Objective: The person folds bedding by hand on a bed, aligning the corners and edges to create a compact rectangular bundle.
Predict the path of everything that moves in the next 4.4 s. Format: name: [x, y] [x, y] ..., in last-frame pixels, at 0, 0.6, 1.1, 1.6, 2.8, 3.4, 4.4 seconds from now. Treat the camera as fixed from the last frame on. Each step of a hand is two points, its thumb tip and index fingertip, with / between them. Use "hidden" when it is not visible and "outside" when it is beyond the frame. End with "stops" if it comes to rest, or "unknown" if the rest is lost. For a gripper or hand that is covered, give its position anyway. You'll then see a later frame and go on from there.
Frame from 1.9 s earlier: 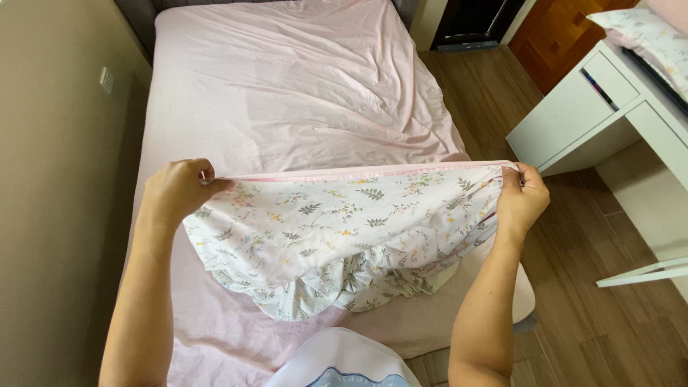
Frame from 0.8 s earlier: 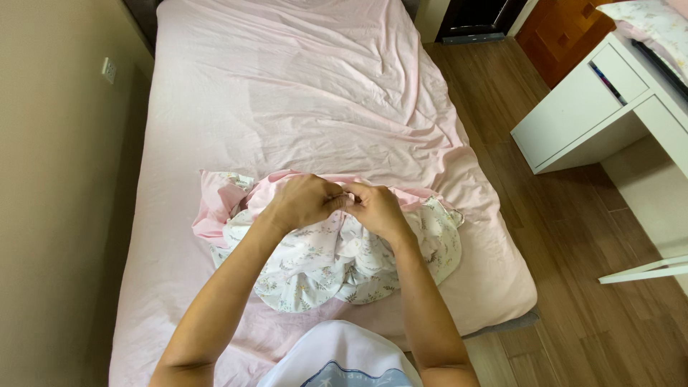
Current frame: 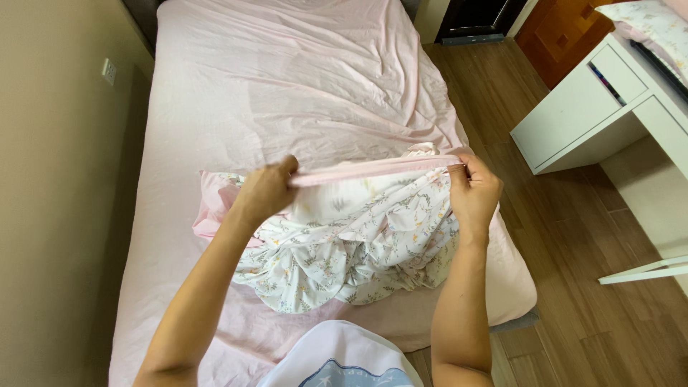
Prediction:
pink and white floral duvet cover: [339, 231] [349, 228] [347, 231] [326, 244] outside outside outside
left hand: [295, 181]/[293, 172] [185, 173]/[183, 162] [211, 175]/[216, 166] [193, 193]/[201, 185] outside outside outside
right hand: [451, 161]/[454, 157] [536, 170]/[529, 174] [510, 171]/[508, 170] [464, 213]/[466, 216] outside outside outside

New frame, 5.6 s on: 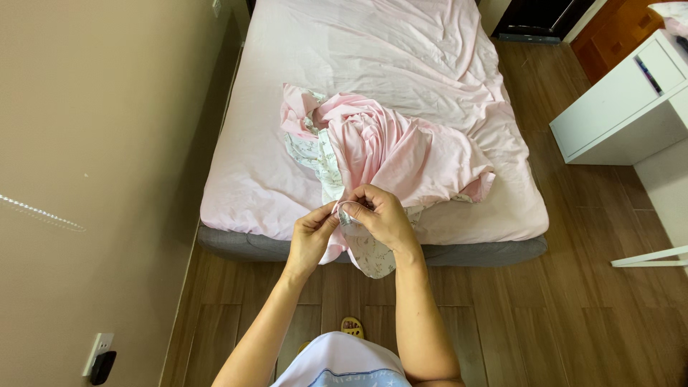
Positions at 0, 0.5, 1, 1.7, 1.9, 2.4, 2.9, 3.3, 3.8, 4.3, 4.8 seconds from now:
pink and white floral duvet cover: [376, 159] [378, 159] [378, 161] [377, 156] [372, 173] [373, 171] [384, 166] [391, 160] [402, 154] [411, 135] [411, 123]
left hand: [338, 215]/[344, 203] [345, 213]/[346, 199] [342, 213]/[346, 201] [341, 213]/[332, 200] [349, 220]/[346, 210] [282, 193]/[287, 186] [387, 239]/[367, 222] [355, 231]/[354, 230] [331, 208]/[329, 204] [322, 156]/[321, 152] [347, 68]/[352, 64]
right hand: [344, 207]/[346, 207] [346, 203]/[349, 189] [345, 209]/[340, 190] [354, 185]/[352, 181] [366, 162]/[366, 156] [410, 139]/[415, 138] [396, 118]/[400, 117] [434, 107]/[439, 104] [515, 88]/[518, 92] [562, 84]/[561, 88] [563, 119]/[562, 120]

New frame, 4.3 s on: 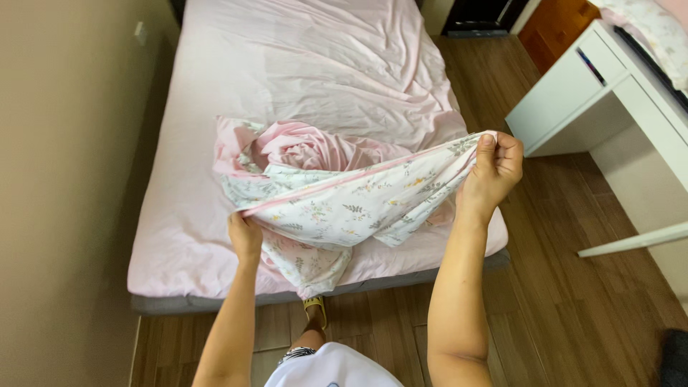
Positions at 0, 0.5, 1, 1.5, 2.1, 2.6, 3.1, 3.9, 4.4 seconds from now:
pink and white floral duvet cover: [333, 193] [336, 173] [349, 147] [338, 135] [340, 126] [354, 131] [361, 139] [338, 106] [331, 127]
left hand: [245, 216]/[245, 211] [254, 115]/[260, 108] [294, 90]/[297, 86] [341, 98]/[344, 94] [341, 117]/[337, 122] [306, 143]/[302, 143] [280, 166]/[272, 164] [164, 21]/[160, 13] [372, 108]/[367, 87]
right hand: [487, 136]/[487, 140] [503, 148]/[502, 150] [502, 126]/[502, 127] [343, 99]/[343, 80] [388, 49]/[386, 45] [464, 34]/[463, 34] [505, 43]/[502, 42] [456, 69]/[458, 70] [395, 65]/[392, 73]

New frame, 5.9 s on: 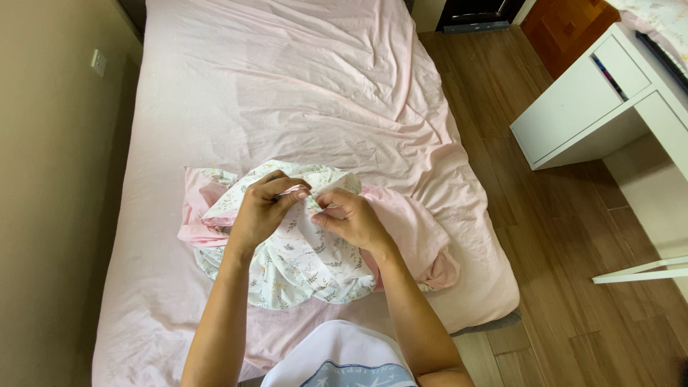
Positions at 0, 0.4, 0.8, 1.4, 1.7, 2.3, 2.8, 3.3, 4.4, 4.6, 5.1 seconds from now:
pink and white floral duvet cover: [314, 236] [304, 235] [293, 234] [276, 238] [265, 243] [259, 246] [252, 236] [284, 241] [276, 245] [253, 244] [271, 238]
left hand: [306, 193]/[307, 187] [233, 203]/[236, 198] [147, 216]/[150, 213] [91, 260]/[96, 254] [50, 289]/[62, 285] outside/[10, 297] [29, 265]/[38, 264] [78, 235]/[87, 235] [48, 262]/[54, 262] [45, 259]/[57, 261] [43, 246]/[53, 246]
right hand: [314, 217]/[316, 204] [314, 240]/[301, 223] [350, 236]/[349, 229] [300, 209]/[299, 211] [286, 216]/[278, 213] [289, 219]/[282, 215] [371, 86]/[365, 81] [337, 204]/[335, 195] [319, 231]/[315, 226] [326, 135]/[321, 127] [325, 231]/[319, 235]

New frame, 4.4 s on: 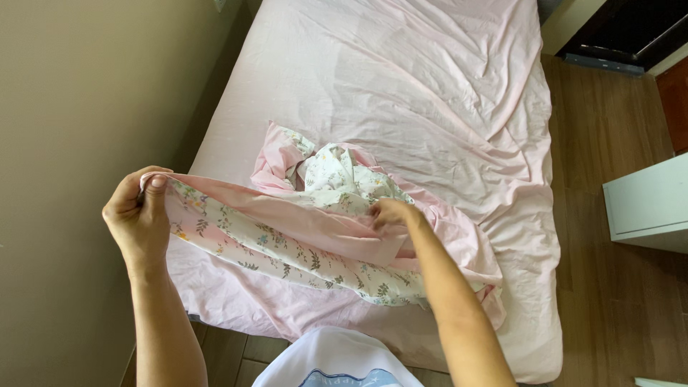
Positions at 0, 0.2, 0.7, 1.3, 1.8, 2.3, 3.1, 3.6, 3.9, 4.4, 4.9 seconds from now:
pink and white floral duvet cover: [339, 228] [324, 221] [337, 220] [337, 222] [340, 217] [335, 227] [342, 225] [367, 223] [371, 227] [354, 237] [331, 236]
left hand: [164, 173]/[167, 174] [162, 169]/[169, 174] [163, 156]/[170, 159] [172, 153]/[177, 156] [132, 138]/[145, 153] [121, 130]/[135, 140] [163, 142]/[162, 145] [362, 246]/[365, 226] [352, 252]/[352, 245] [249, 226]/[255, 212] [160, 211]/[169, 199]
right hand: [373, 227]/[370, 220] [424, 140]/[422, 130] [379, 229]/[372, 230] [360, 251]/[361, 243] [454, 211]/[456, 209] [419, 249]/[422, 243] [421, 227]/[420, 221] [369, 238]/[372, 231] [356, 245]/[361, 237] [377, 222]/[387, 243] [389, 203]/[388, 205]

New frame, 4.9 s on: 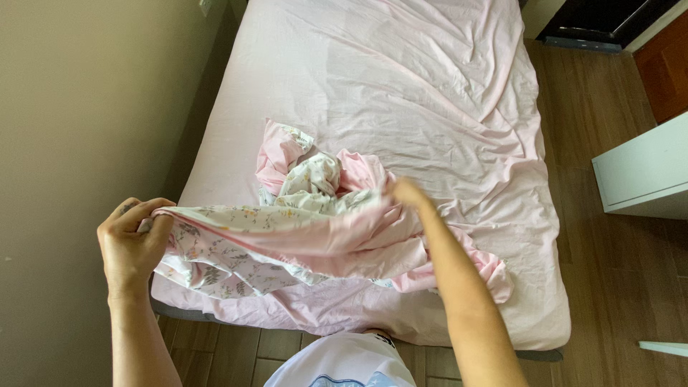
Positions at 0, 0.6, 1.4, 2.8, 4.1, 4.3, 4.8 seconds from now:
pink and white floral duvet cover: [328, 226] [364, 211] [395, 221] [380, 218] [374, 207] [366, 206] [365, 211]
left hand: [159, 213]/[167, 201] [247, 187]/[254, 174] [359, 157]/[361, 149] [276, 148]/[284, 141] [257, 185]/[262, 173] [248, 197]/[254, 183] [224, 201]/[229, 190]
right hand: [381, 191]/[381, 194] [437, 222]/[431, 211] [385, 231]/[392, 220] [387, 259]/[401, 253] [405, 228]/[407, 228] [387, 223]/[386, 217] [390, 235]/[391, 233]

